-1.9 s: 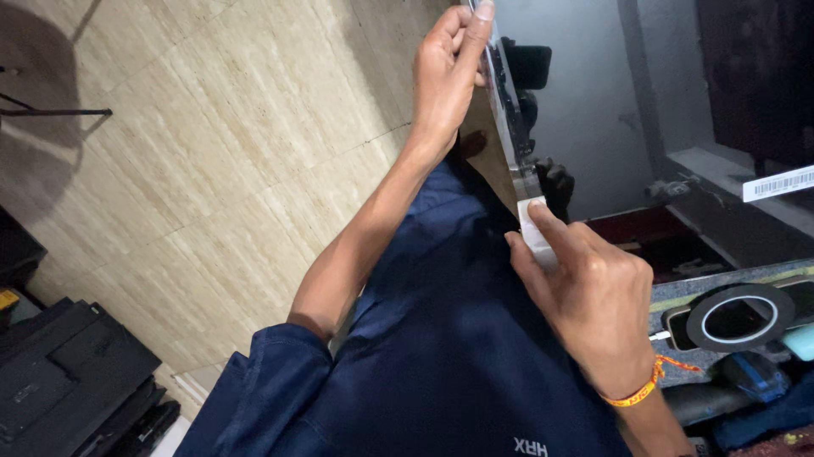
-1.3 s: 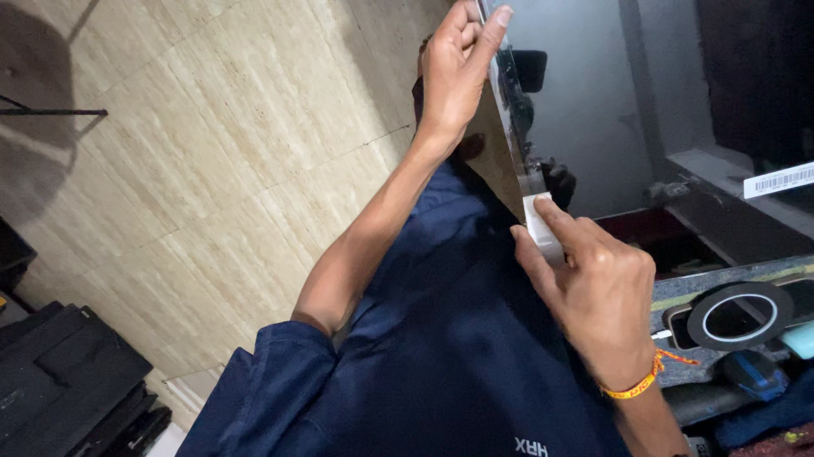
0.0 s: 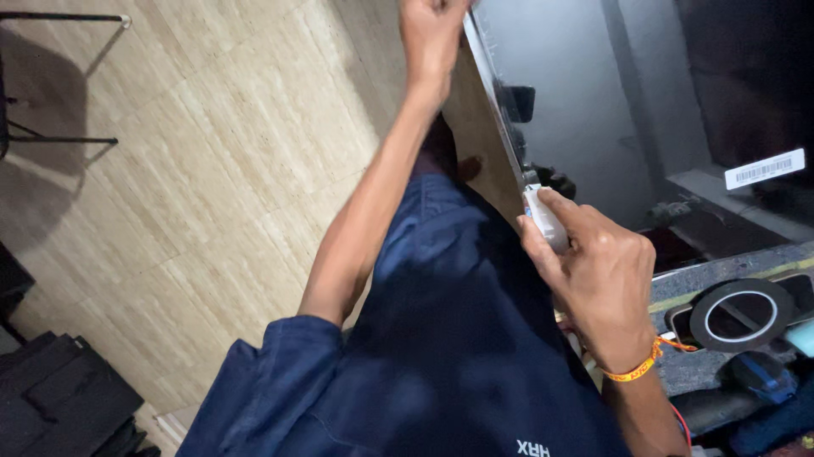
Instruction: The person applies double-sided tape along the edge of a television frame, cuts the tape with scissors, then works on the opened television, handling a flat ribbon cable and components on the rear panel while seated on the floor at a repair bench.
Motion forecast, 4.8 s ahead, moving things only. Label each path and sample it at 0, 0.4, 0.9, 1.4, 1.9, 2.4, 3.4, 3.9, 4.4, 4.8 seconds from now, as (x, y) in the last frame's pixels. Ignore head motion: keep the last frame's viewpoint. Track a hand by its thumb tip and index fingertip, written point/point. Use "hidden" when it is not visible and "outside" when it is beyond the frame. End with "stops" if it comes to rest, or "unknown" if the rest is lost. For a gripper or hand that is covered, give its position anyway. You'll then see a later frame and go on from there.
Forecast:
roll of clear whitish tape: (546, 220) (545, 227) (570, 341) (567, 346) (556, 352) (563, 355) (572, 332) (573, 311) (550, 330) (546, 304)
right hand: (521, 221)/(544, 193) (510, 231)/(540, 196) (525, 354)/(566, 316) (537, 361)/(554, 338) (532, 360)/(548, 331) (540, 358)/(553, 330) (552, 323)/(566, 299) (551, 299)/(562, 274) (547, 356)/(567, 312) (533, 325)/(554, 278)

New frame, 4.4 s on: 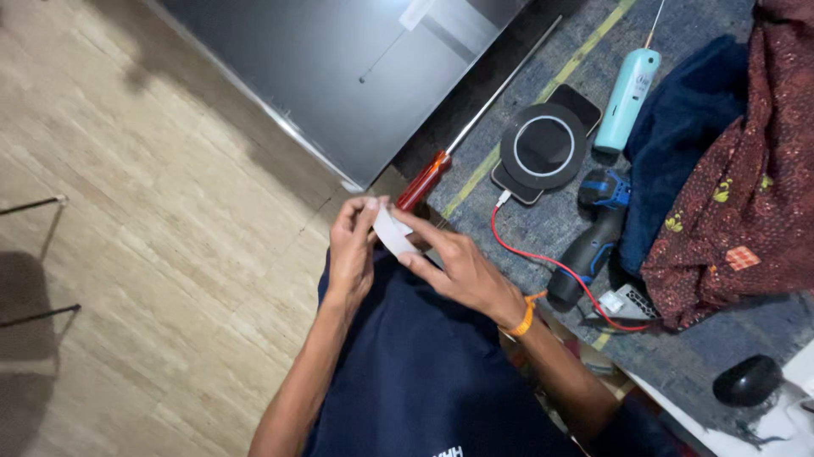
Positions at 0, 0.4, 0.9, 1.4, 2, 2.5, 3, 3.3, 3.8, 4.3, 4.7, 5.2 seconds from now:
roll of clear whitish tape: (394, 232) (401, 221) (394, 198) (397, 187) (397, 187) (397, 187) (397, 187) (397, 187) (391, 201) (407, 210) (411, 215) (410, 218)
blue craft knife: hidden hidden hidden hidden outside outside outside (586, 66) (528, 162) (475, 127) (464, 130) (465, 130)
left hand: (372, 203)/(377, 202) (385, 198)/(384, 196) (398, 197)/(376, 177) (313, 176)/(307, 165) (176, 126)/(184, 126) (168, 129)/(176, 125) (267, 192)/(272, 187) (357, 213)/(350, 187) (402, 198)/(379, 182) (393, 190)/(393, 192) (395, 192)/(399, 192) (397, 195)/(402, 195)
right hand: (405, 258)/(400, 210) (405, 248)/(403, 199) (414, 231)/(411, 192) (323, 109)/(316, 77) outside outside outside (560, 59)/(571, 50) (504, 158)/(513, 156) (436, 144)/(441, 136) (428, 155)/(428, 145) (436, 156)/(432, 156)

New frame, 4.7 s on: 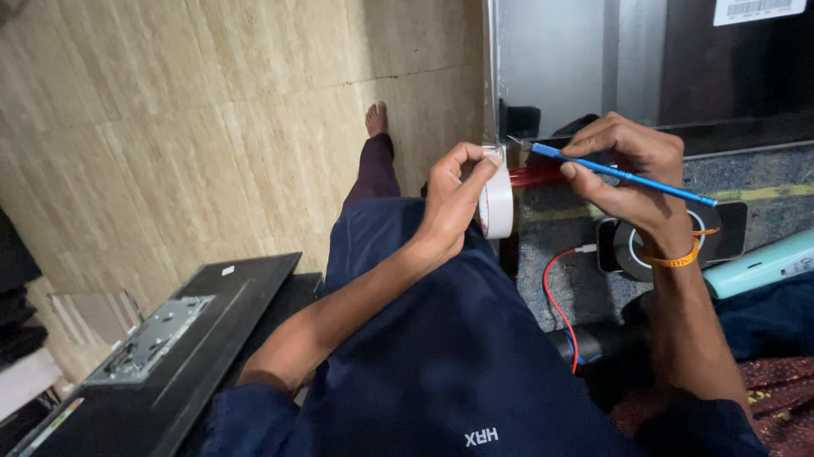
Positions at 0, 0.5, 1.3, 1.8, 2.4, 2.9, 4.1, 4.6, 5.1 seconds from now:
roll of clear whitish tape: (496, 198) (494, 201) (492, 200) (470, 215) (526, 245) (515, 253) (586, 220) (783, 171) (805, 177)
blue craft knife: (619, 174) (616, 173) (614, 167) (625, 168) (610, 245) (584, 264) (641, 265) outside hidden
left hand: (496, 161)/(498, 163) (496, 166)/(499, 168) (497, 163)/(498, 168) (477, 178)/(479, 182) (548, 212)/(548, 211) (542, 230)/(541, 227) (570, 236)/(589, 197) (502, 197)/(506, 190) (472, 113)/(485, 112)
right hand: (568, 165)/(575, 156) (570, 171)/(567, 168) (569, 163)/(566, 163) (576, 142)/(563, 138) (570, 223)/(593, 221) (549, 241)/(565, 241) (602, 230)/(642, 239) outside (711, 127)/(745, 111)

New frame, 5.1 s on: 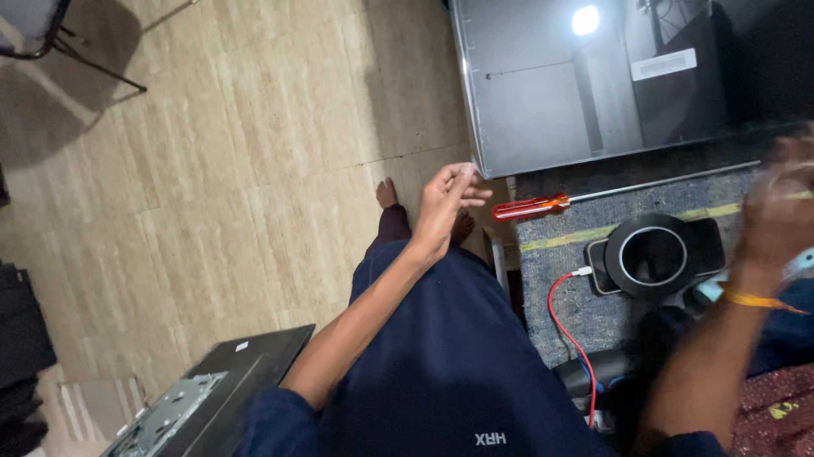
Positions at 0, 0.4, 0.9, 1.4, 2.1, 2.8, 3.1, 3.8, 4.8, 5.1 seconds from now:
roll of clear whitish tape: (775, 197) (791, 196) (791, 196) (791, 196) (791, 196) (791, 196) (791, 196) hidden hidden hidden
left hand: (466, 171)/(477, 170) (453, 153)/(482, 169) (462, 159)/(483, 165) (487, 154)/(488, 155) (504, 171)/(510, 172) (516, 200)/(524, 209) (487, 109)/(495, 122) outside outside outside
right hand: (674, 161)/(697, 145) (487, 180)/(509, 172) (491, 188)/(514, 162) (496, 187)/(506, 143) (489, 69)/(482, 52) outside outside outside outside outside

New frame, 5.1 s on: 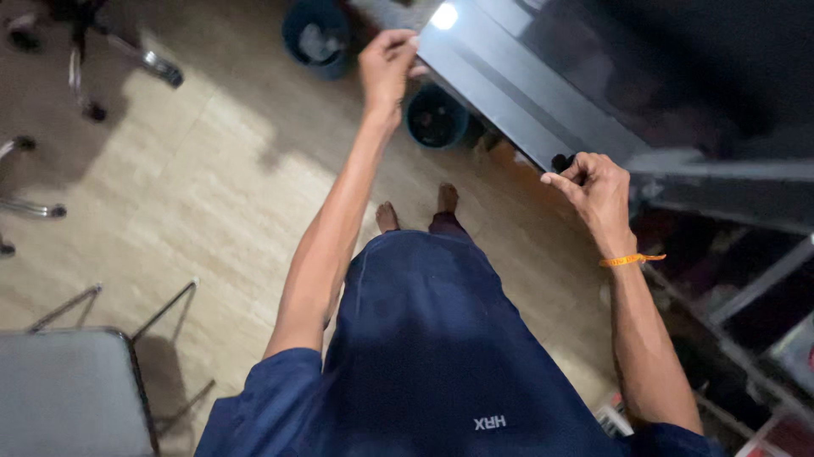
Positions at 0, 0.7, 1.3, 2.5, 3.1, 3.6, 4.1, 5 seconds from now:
left hand: (417, 34)/(419, 29) (409, 31)/(406, 29) (399, 8)/(396, 11) (403, 2)/(402, 9) (401, 13)/(396, 17) (409, 20)/(408, 22) (416, 23)/(421, 20) outside/(428, 22)
right hand: (546, 178)/(572, 182) (611, 246)/(639, 259) (676, 310)/(700, 321) (712, 351)/(735, 344) (652, 298)/(678, 287) (587, 226)/(606, 210) (498, 134)/(511, 108) (389, 46)/outside

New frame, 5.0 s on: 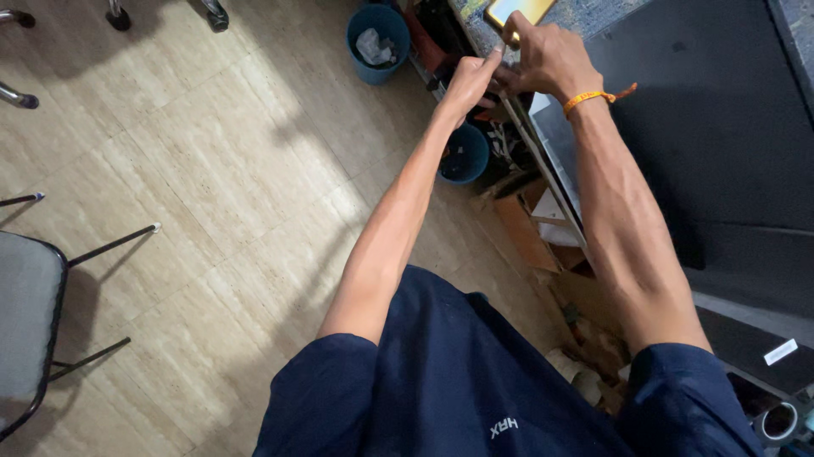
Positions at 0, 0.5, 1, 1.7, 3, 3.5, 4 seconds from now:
left hand: (508, 37)/(521, 73) (536, 69)/(525, 67) (535, 62)/(529, 61) (527, 56)/(520, 53) (512, 63)/(500, 64) (508, 23)/(519, 63) (521, 24)/(511, 60)
right hand: (487, 80)/(501, 21) (514, 111)/(535, 30) (554, 188)/(588, 122) (626, 356)/(667, 316) (594, 293)/(595, 224) (513, 121)/(502, 17) (496, 62)/outside

